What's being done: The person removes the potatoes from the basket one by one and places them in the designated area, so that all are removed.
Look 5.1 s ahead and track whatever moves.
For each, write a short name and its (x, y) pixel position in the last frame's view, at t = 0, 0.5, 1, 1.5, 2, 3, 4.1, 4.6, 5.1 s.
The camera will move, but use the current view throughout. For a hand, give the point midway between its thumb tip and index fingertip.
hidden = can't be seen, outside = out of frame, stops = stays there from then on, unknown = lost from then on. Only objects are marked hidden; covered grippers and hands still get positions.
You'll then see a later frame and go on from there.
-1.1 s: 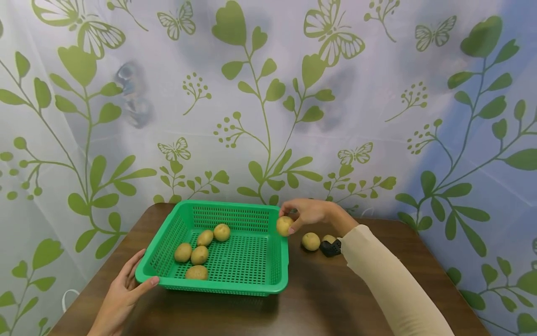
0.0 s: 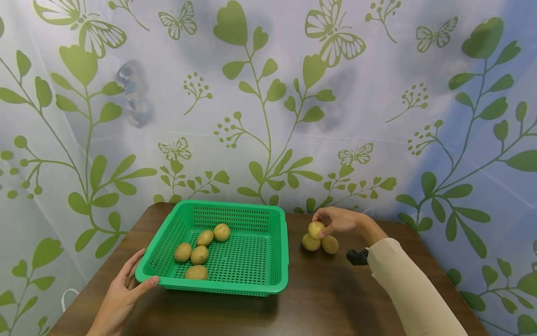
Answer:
yellow potato: (316, 230) (329, 232) (344, 236) (348, 240) stops
right hand: (320, 231) (331, 232) (349, 237) (353, 242) (351, 247) (353, 244) (327, 224) (315, 222) (301, 222)

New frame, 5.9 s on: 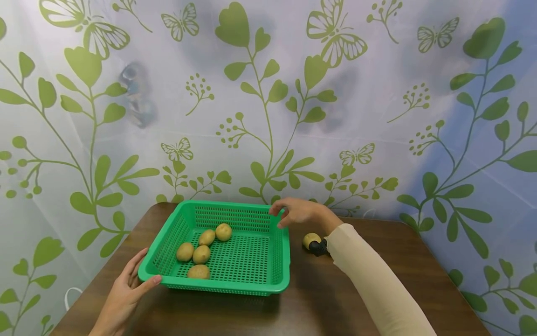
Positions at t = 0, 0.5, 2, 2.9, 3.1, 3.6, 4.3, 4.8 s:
round yellow potato: (223, 231) (223, 231) (223, 232) (230, 238) (230, 238) (234, 232) (239, 225) (248, 222)
right hand: (277, 221) (262, 224) (225, 231) (228, 237) (229, 237) (232, 232) (236, 225) (246, 221)

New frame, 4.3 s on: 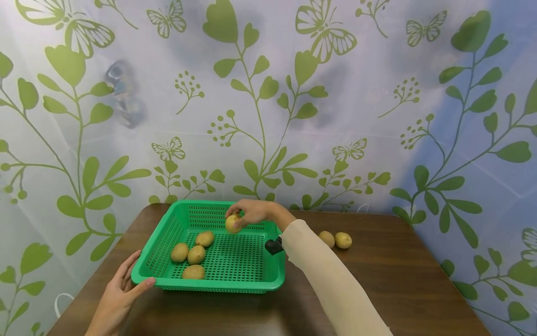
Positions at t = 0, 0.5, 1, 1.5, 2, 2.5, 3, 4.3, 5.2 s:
round yellow potato: (233, 224) (242, 220) (256, 216) (271, 216) (288, 218) (302, 221) (316, 222) (349, 225) (359, 236)
right hand: (231, 224) (240, 219) (253, 216) (269, 215) (288, 216) (301, 219) (316, 221) (350, 222) (363, 236)

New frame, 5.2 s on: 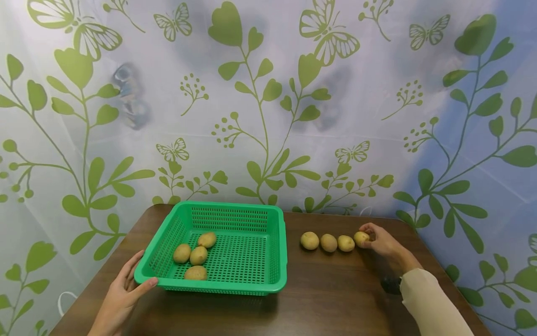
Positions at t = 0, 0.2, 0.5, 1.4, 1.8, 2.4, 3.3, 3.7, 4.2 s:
right hand: (366, 239) (366, 242) (367, 244) (365, 242) (365, 236) (355, 227) (325, 222) (308, 222) (296, 222)

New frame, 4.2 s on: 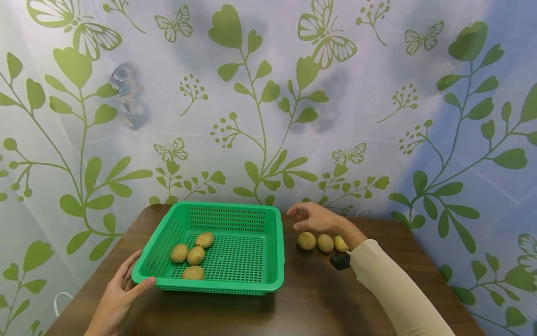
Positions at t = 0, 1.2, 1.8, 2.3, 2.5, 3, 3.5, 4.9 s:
right hand: (294, 222) (260, 224) (249, 227) (241, 228) (237, 229) (226, 235) (220, 236) (206, 242)

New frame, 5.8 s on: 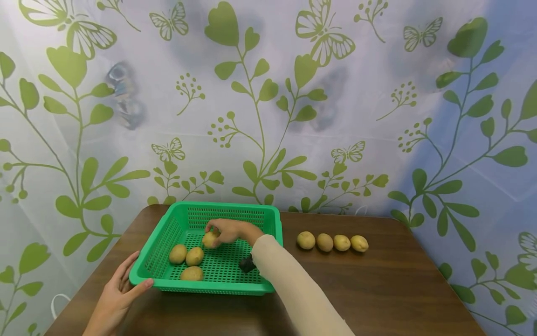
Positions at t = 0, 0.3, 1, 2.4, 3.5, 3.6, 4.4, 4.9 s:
oval yellow potato: (211, 240) (216, 234) (222, 228) (253, 220) (281, 224) (283, 224) (299, 235) (307, 241)
right hand: (210, 241) (216, 236) (222, 229) (253, 221) (282, 224) (284, 225) (300, 235) (308, 242)

